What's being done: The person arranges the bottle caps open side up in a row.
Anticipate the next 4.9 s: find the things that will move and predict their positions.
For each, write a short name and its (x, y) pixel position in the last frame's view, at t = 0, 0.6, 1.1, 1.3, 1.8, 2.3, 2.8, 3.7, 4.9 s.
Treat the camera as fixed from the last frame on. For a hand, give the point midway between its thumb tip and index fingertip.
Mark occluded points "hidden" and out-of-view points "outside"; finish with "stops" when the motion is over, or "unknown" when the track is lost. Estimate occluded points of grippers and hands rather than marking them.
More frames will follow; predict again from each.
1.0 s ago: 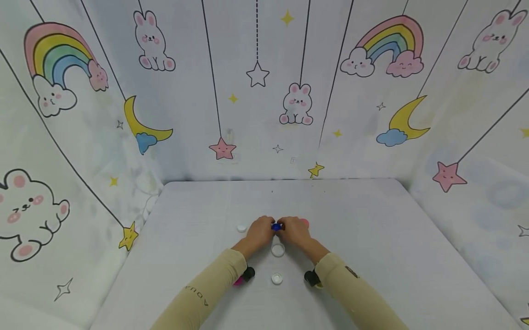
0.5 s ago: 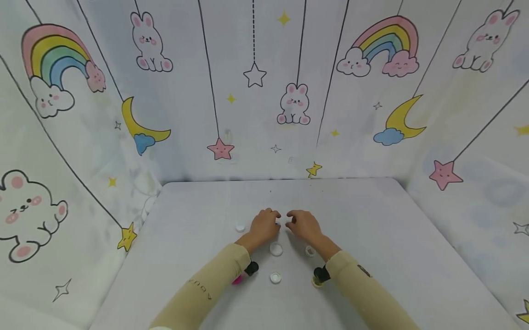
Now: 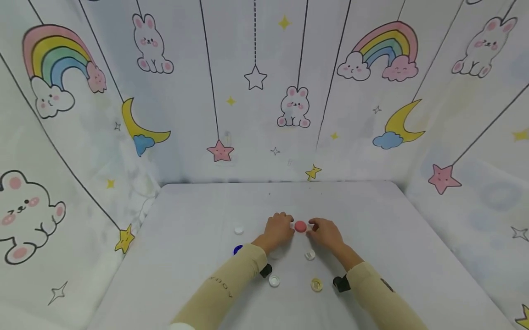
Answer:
pink bottle cap: (300, 226) (301, 226) (301, 226) (303, 225) (305, 218) (306, 215) (307, 218) (307, 217) (307, 222)
left hand: (294, 226) (297, 228) (299, 228) (300, 228) (303, 220) (305, 215) (305, 216) (303, 216) (306, 223)
right hand: (311, 228) (306, 229) (305, 229) (306, 228) (309, 220) (309, 217) (311, 215) (308, 219) (309, 223)

